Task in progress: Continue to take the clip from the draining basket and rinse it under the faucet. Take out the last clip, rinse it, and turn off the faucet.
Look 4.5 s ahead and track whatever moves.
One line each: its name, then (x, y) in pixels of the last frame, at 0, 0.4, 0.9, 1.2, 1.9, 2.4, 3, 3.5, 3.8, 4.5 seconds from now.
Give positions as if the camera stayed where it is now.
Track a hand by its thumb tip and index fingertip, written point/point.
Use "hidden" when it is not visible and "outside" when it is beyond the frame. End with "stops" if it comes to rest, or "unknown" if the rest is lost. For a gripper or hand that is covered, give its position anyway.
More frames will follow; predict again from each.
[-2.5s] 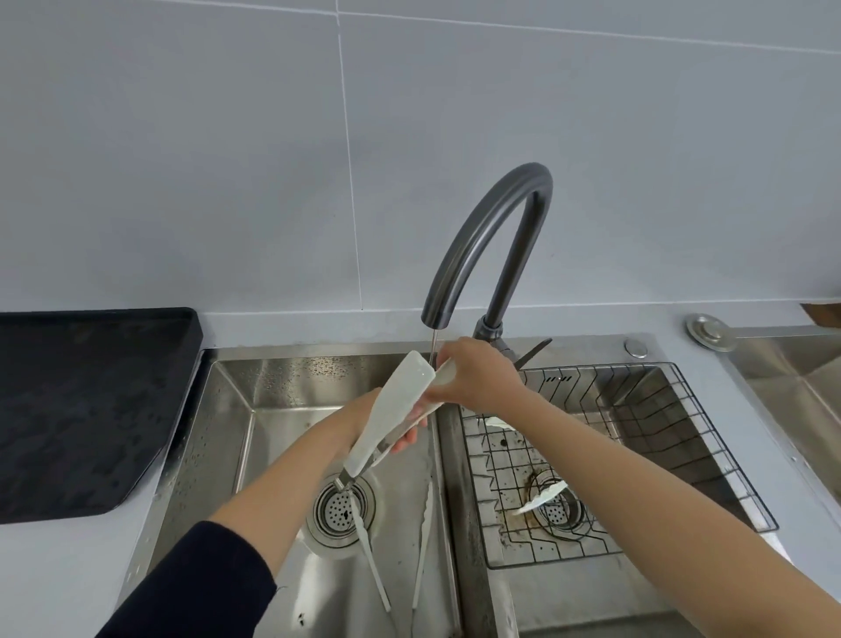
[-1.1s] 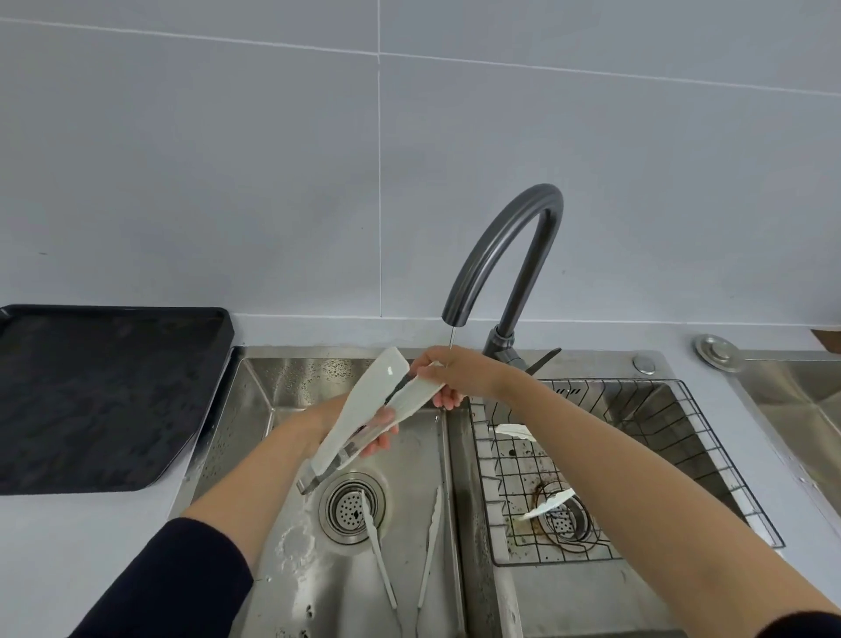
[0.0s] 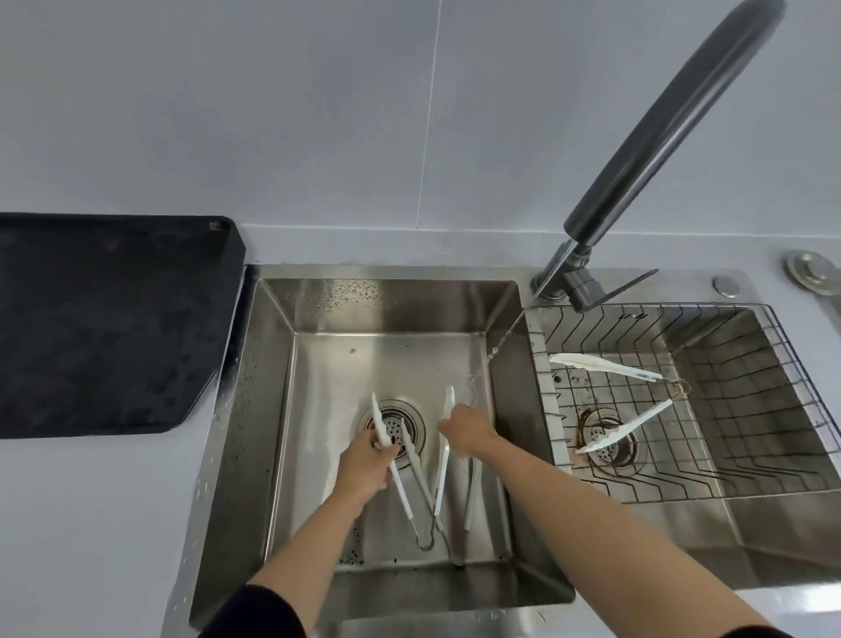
white tongs: (418, 467) (426, 486) (435, 483) (438, 492) stops
white tongs: (618, 395) (618, 395) (618, 395) (618, 395) (610, 397) (666, 399) (519, 439) (487, 372) (498, 366) (498, 379)
left hand: (398, 443)/(394, 440) (405, 476)/(410, 477) (414, 456)/(409, 454) (529, 405)/(520, 385) (605, 409)/(568, 365) (575, 408)/(562, 366) (442, 481)/(462, 492) (509, 352)/(506, 353) (511, 347)/(516, 347) (502, 355)/(520, 362)
right hand: (448, 421)/(454, 430) (443, 473)/(458, 458) (448, 456)/(470, 422) (533, 401)/(521, 394) (653, 376)/(641, 365) (701, 382)/(703, 392) (569, 465)/(565, 482) (488, 419)/(486, 431) (528, 349)/(515, 339) (483, 343)/(470, 318)

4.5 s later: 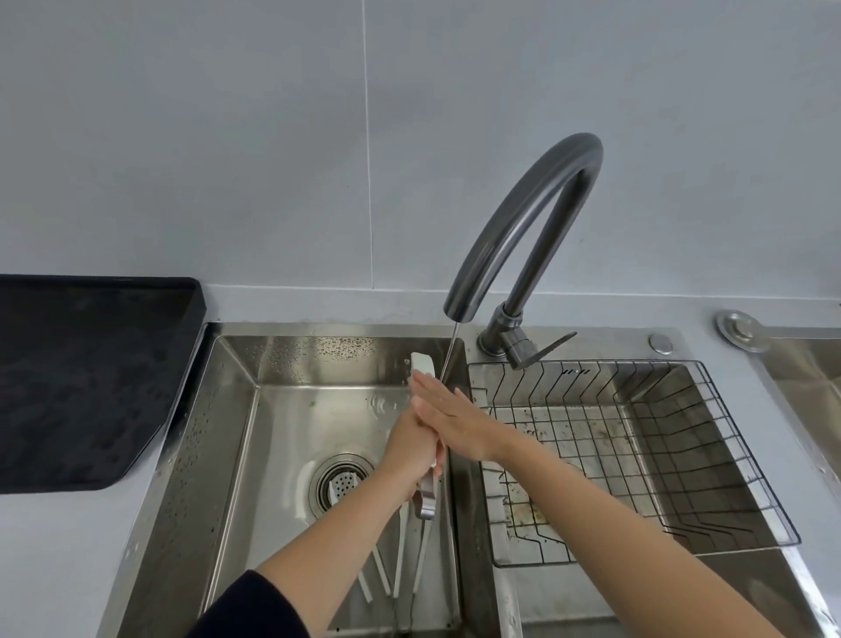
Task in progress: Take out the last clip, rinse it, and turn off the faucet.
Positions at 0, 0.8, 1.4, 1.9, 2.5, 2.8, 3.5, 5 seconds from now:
white tongs: (424, 437) (425, 447) (405, 452) (382, 441) (414, 408) (429, 409) (422, 435) (400, 455)
left hand: (433, 413)/(445, 420) (443, 422)/(459, 430) (426, 437)/(420, 428) (368, 410)/(342, 387) (434, 392)/(437, 411) (451, 393)/(458, 404) (435, 415)/(455, 432) (425, 433)/(429, 443)
right hand: (412, 401)/(408, 376) (413, 400)/(420, 372) (408, 364)/(423, 350) (413, 371)/(428, 365) (430, 414)/(430, 416) (456, 395)/(450, 381) (416, 419)/(422, 388) (408, 344)/(420, 375)

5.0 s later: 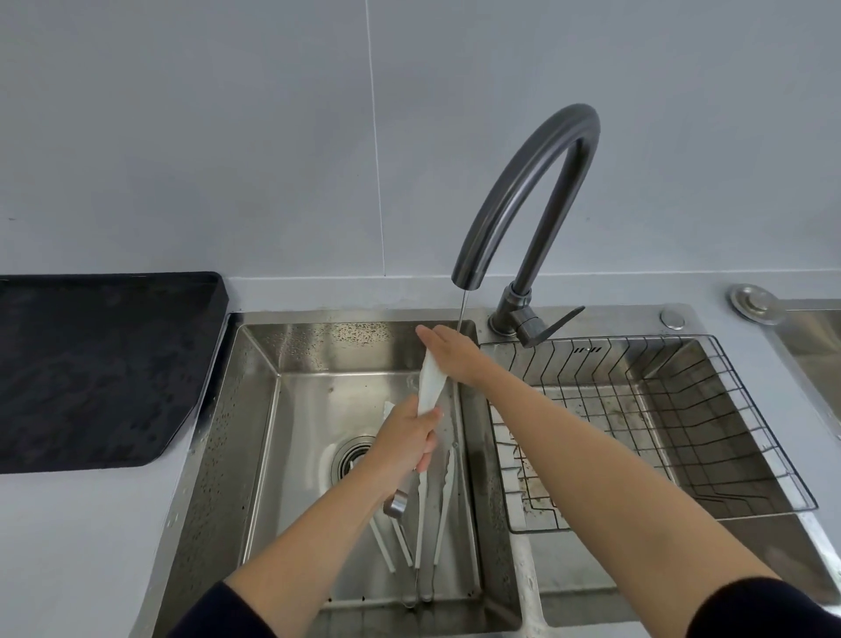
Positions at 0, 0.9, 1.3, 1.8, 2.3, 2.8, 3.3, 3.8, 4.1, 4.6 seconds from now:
white tongs: (417, 428) (391, 390) (386, 371) (389, 367) (379, 358) (379, 356) (357, 364) (401, 382) (434, 391) (397, 410)
left hand: (440, 406)/(444, 413) (389, 391)/(367, 347) (389, 405)/(382, 390) (362, 393)/(377, 382) (332, 385)/(348, 371) (335, 379)/(345, 375) (334, 347)/(336, 347) (395, 374)/(397, 387) (438, 380)/(445, 389) (399, 402)/(407, 404)
right hand: (421, 324)/(433, 353) (433, 362)/(443, 337) (434, 361)/(440, 334) (417, 370)/(451, 367) (437, 351)/(420, 345) (413, 360)/(425, 346) (423, 354)/(412, 372) (451, 332)/(447, 299) (462, 347)/(452, 309) (416, 371)/(448, 363)

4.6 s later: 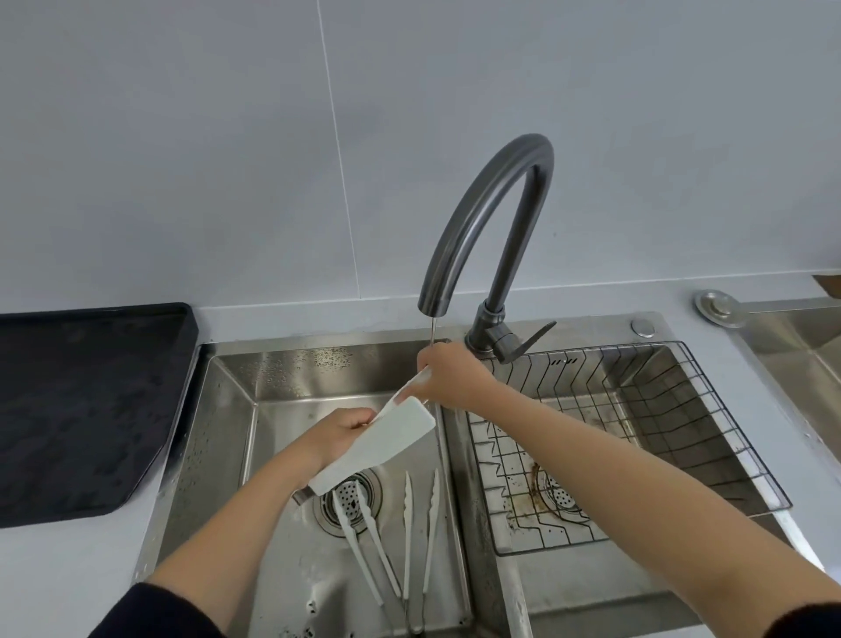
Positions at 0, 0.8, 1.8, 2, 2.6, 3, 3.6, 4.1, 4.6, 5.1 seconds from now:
white tongs: (384, 546) (384, 546) (384, 546) (384, 546) (384, 546) (384, 546) (380, 543) (391, 537) (382, 458) (367, 457)
white tongs: (374, 437) (362, 429) (348, 410) (354, 436) (365, 547) (373, 554) (383, 546) (396, 542) (385, 460) (369, 453)
white tongs: (405, 539) (405, 539) (405, 539) (405, 539) (405, 539) (405, 539) (401, 541) (403, 538) (394, 456) (380, 450)
left hand: (377, 428)/(385, 431) (370, 419)/(387, 416) (321, 394)/(330, 402) (329, 426)/(336, 434) (357, 557)/(360, 553) (374, 549)/(367, 570) (392, 545)/(348, 541) (394, 556)/(366, 546) (386, 466)/(377, 461) (372, 452)/(355, 445)
right hand: (393, 396)/(425, 385) (399, 390)/(423, 373) (422, 361)/(398, 376) (396, 405)/(385, 404) (379, 522)/(387, 514) (386, 542)/(389, 523) (388, 545)/(436, 506) (402, 550)/(436, 525) (391, 475)/(422, 453) (388, 397)/(396, 376)

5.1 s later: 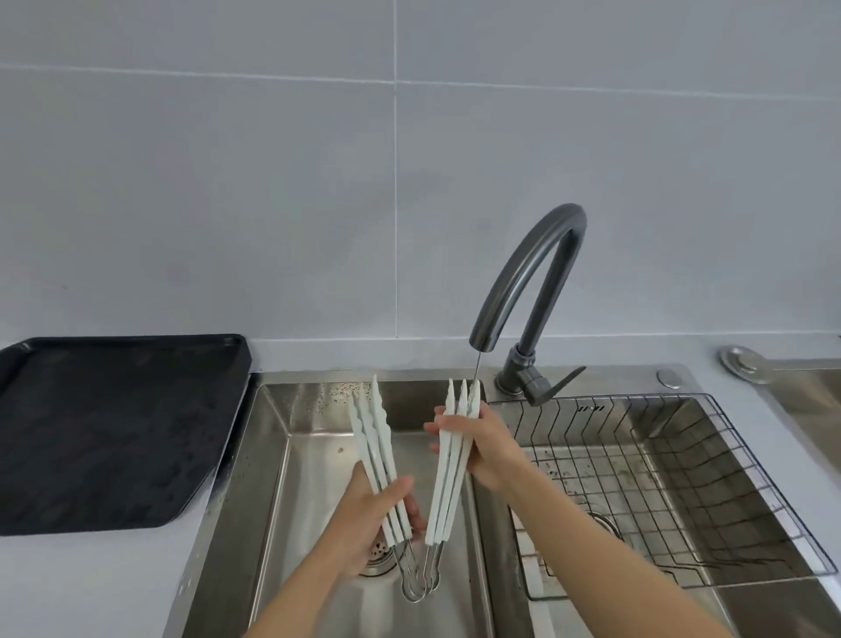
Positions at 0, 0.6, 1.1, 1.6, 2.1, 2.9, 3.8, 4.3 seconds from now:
white tongs: (414, 480) (406, 481) (427, 478) (488, 461) (529, 459) (537, 466) (489, 429) (471, 437)
white tongs: (410, 480) (399, 473) (420, 468) (478, 451) (515, 455) (521, 460) (477, 422) (459, 431)
white tongs: (422, 478) (414, 473) (434, 469) (493, 452) (530, 455) (538, 460) (493, 424) (473, 433)
left hand: (413, 479)/(397, 472) (399, 473)/(387, 462) (422, 469)/(405, 457) (482, 456)/(464, 432) (500, 366)/(481, 358) (503, 363)/(483, 359) (472, 390)/(462, 381) (450, 409)/(442, 405)
right hand: (430, 427)/(436, 409) (422, 364)/(423, 401) (445, 385)/(471, 345) (484, 431)/(501, 415) (520, 438)/(538, 414) (531, 439)/(546, 414) (494, 403)/(513, 387) (491, 400)/(485, 400)

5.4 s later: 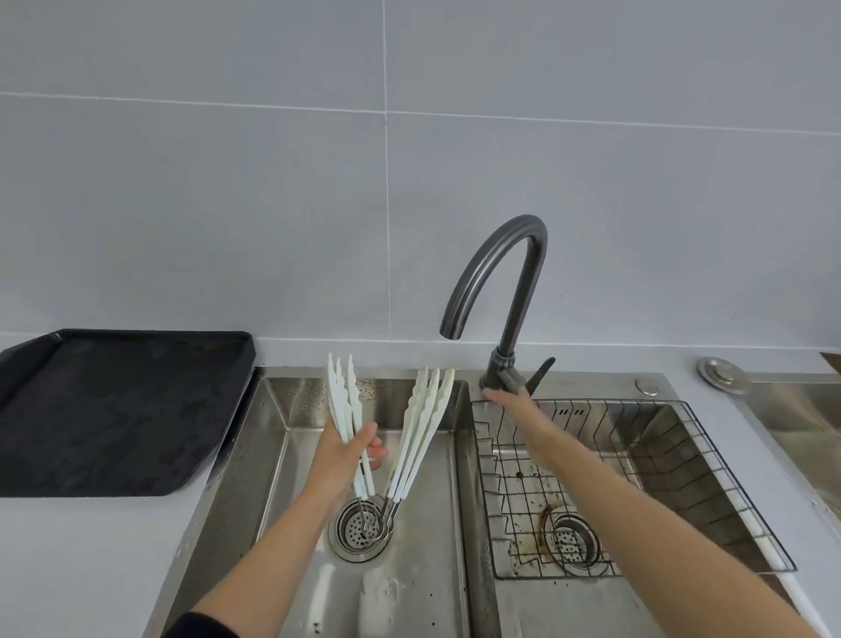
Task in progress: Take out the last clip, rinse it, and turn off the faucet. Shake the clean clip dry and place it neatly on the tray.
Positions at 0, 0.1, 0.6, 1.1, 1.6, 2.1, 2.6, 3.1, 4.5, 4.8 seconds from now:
white tongs: (382, 441) (378, 442) (354, 447) (366, 431) (380, 517) (380, 534) (386, 544) (371, 465) (44, 399) (54, 400)
white tongs: (378, 441) (374, 442) (349, 447) (362, 431) (377, 517) (377, 534) (383, 544) (367, 467) (41, 400) (52, 400)
white tongs: (390, 439) (386, 441) (362, 441) (374, 427) (387, 512) (386, 528) (393, 539) (379, 461) (51, 396) (62, 398)
left hand: (374, 424)/(370, 423) (371, 424)/(370, 425) (358, 455)/(347, 446) (361, 443)/(348, 424) (377, 525)/(364, 525) (365, 554)/(363, 545) (375, 556)/(372, 553) (368, 492)/(347, 461) (24, 416)/(29, 394) (32, 414)/(41, 397)
right hand: (474, 390)/(498, 386) (435, 432)/(468, 413) (364, 473)/(368, 457) (378, 463)/(377, 449) (382, 543)/(391, 532) (380, 554)/(393, 541) (392, 572)/(399, 553) (375, 508)/(383, 490) (37, 415)/(53, 410) (68, 399)/(60, 408)

